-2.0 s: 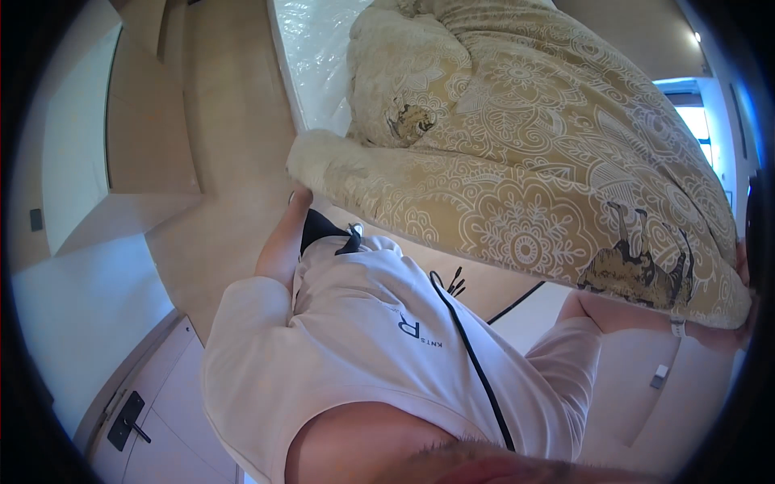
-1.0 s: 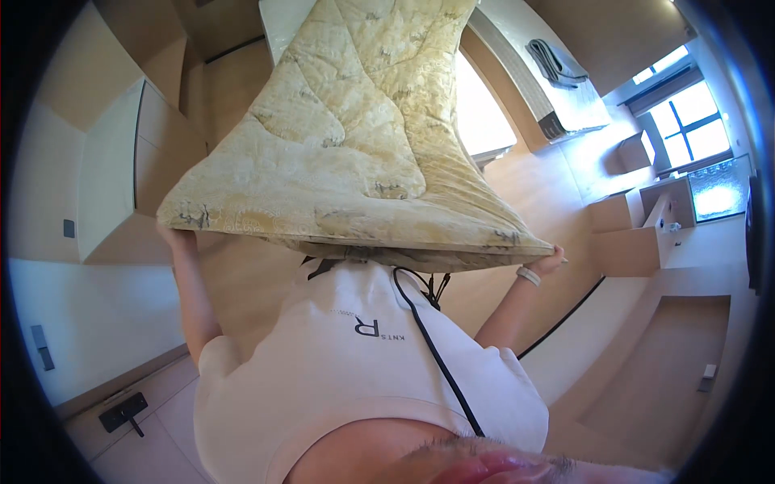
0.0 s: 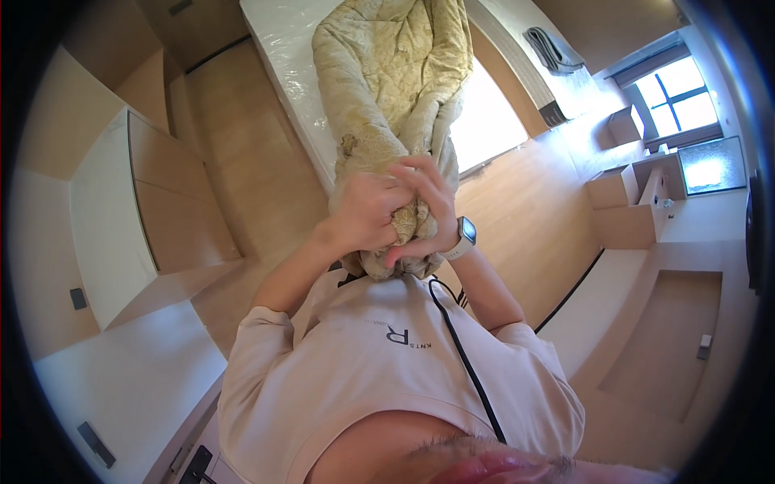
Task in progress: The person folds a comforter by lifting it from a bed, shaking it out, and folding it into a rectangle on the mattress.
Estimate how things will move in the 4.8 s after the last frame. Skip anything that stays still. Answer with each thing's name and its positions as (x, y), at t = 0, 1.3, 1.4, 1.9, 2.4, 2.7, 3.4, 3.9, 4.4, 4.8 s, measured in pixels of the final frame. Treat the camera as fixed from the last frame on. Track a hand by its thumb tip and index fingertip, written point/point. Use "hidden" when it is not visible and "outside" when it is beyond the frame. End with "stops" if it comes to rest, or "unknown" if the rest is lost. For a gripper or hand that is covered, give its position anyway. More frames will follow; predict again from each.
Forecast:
beige patterned comforter: (394, 103) (258, 237) (292, 212) (559, 249) (636, 307) (563, 227) (484, 97) (488, 20) (468, 6) (462, 4)
left hand: (404, 214)/(405, 205) (354, 233)/(340, 208) (362, 229)/(353, 203) (444, 268)/(436, 249) (438, 300)/(429, 283) (394, 287)/(382, 274) (378, 239)/(371, 230) outside (426, 66)/(417, 55) (416, 85)/(407, 71)
right hand: (385, 247)/(404, 162) (311, 141)/(338, 125) (373, 128)/(390, 125) (567, 274)/(560, 273) (550, 283)/(546, 282) (509, 261)/(507, 258) (499, 188)/(496, 190) (525, 1)/(516, 3) (437, 60)/(441, 50) (439, 68)/(442, 59)

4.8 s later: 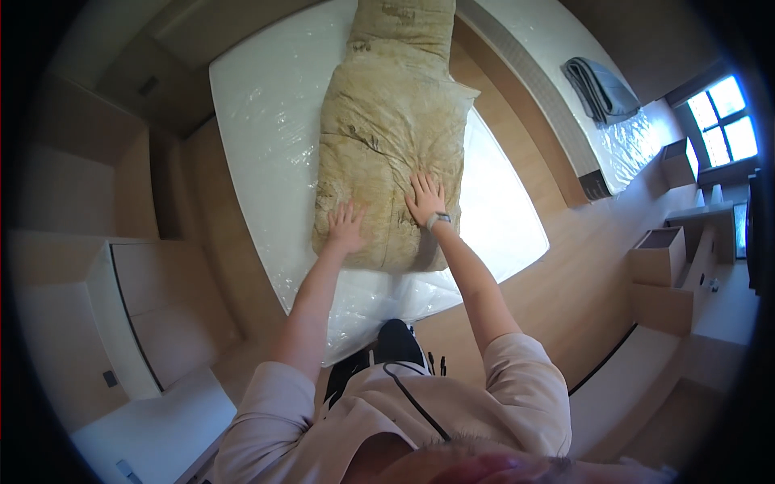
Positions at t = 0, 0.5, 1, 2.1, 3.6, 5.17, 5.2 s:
beige patterned comforter: (394, 139) (357, 262) (357, 262) (397, 161) hidden outside outside
left hand: (372, 234)/(361, 206) (325, 334)/(329, 335) (309, 319)/(317, 320) (360, 233)/(361, 226) (139, 426)/(140, 406) (130, 350)/(126, 343) (132, 350)/(126, 342)
right hand: (408, 197)/(415, 175) (454, 356)/(454, 358) (444, 370)/(441, 375) (443, 134)/(463, 143) outside/(538, 474) outside outside

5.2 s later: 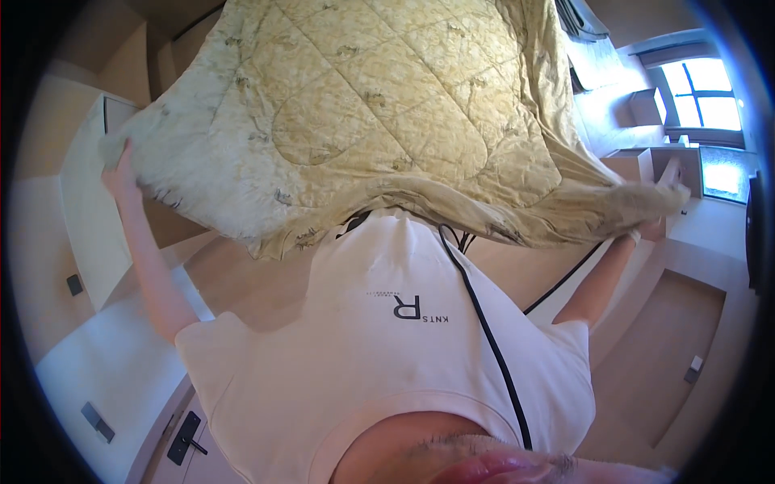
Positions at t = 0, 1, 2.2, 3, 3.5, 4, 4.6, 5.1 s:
beige patterned comforter: (381, 121) (396, 88) (462, 111) (374, 44) (406, 105) (432, 91) (432, 96) (415, 141)
left hand: (130, 141)/(120, 144) (420, 99)/(405, 62) (266, 189)/(276, 177) (119, 83)/(136, 66) (118, 120)/(121, 103) (326, 157)/(308, 148) (318, 147)/(307, 147) (274, 225)/(262, 224)
right hand: (652, 198)/(656, 191) (404, 105)/outside unknown

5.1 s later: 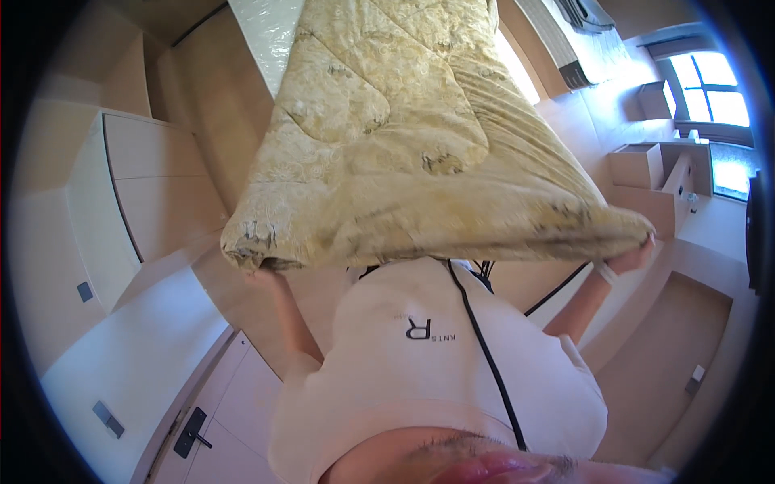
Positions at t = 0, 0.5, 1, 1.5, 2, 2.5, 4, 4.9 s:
beige patterned comforter: (406, 151) (409, 133) (431, 136) (491, 118) (429, 189) (381, 193) (415, 167) (414, 118)
left hand: (257, 247)/(246, 245) (257, 195)/(260, 188) (228, 160)/(243, 125) (555, 212)/(551, 217) (435, 167)/(434, 169) (361, 227)/(357, 217) (329, 214)/(314, 191) (384, 244)/(374, 231)
right hand: (646, 235)/(640, 224) (635, 254)/(628, 239) (667, 230)/(664, 209) (560, 268)/(569, 204) (429, 177)/(447, 154) (347, 196)/(361, 187) (562, 197)/(547, 223) (527, 235)/(518, 228)

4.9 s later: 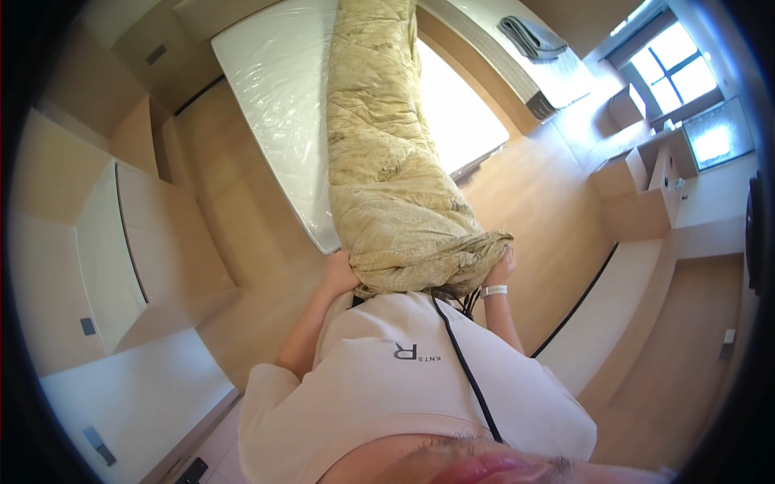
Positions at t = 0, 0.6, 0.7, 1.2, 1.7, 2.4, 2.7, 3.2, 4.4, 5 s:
beige patterned comforter: (387, 157) (390, 156) (390, 139) (399, 51) (377, 59) (379, 69) (379, 69) (379, 69) (382, 80) (363, 116)
left hand: (371, 267)/(362, 258) (375, 231)/(368, 225) (374, 214)/(367, 210) (331, 2)/(334, 9) (360, 116)/(353, 98) (321, 249)/(327, 258) (333, 196)/(342, 201) (370, 149)/(376, 153) (362, 73)/(359, 70) (374, 140)/(384, 146)
right hand: (508, 244)/(498, 240) (508, 213)/(495, 212) (501, 191)/(490, 193) outside (401, 95)/(405, 77) (466, 223)/(464, 228) (466, 214)/(464, 220) (386, 102)/(377, 104) (395, 112)/(403, 113) (368, 157)/(384, 142)

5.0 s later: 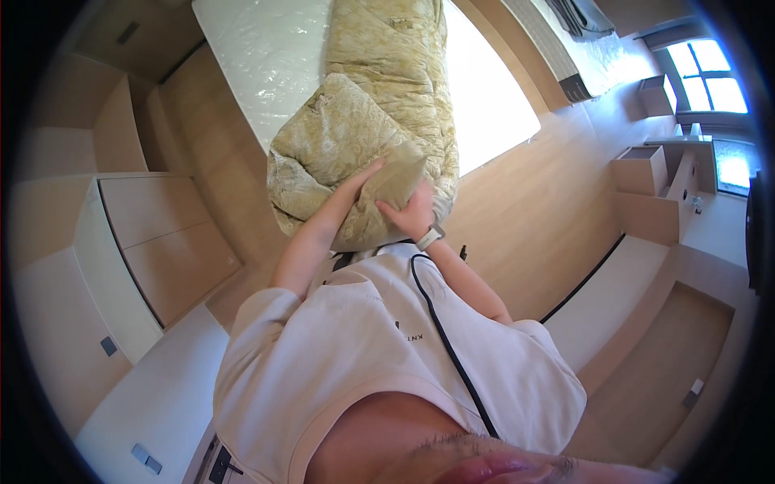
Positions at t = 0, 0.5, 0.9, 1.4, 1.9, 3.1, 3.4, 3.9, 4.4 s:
beige patterned comforter: (375, 127) (358, 158) (369, 226) (350, 302) (331, 251) (329, 244) (314, 227) (358, 224) (389, 336)
left hand: (388, 162)/(399, 167) (256, 191)/(264, 175) (117, 223)/(124, 194) (72, 290)/(74, 273) (131, 293)/(119, 294) (366, 395)/(339, 359) (366, 356)/(339, 317) (328, 276)/(318, 265) (222, 316)/(199, 308)
right hand: (381, 205)/(401, 181) (412, 264)/(417, 243) (621, 324)/(631, 307) (673, 329)/(669, 317) (656, 340)/(653, 328) (350, 392)/(356, 372) (335, 341)/(363, 334) outside unknown

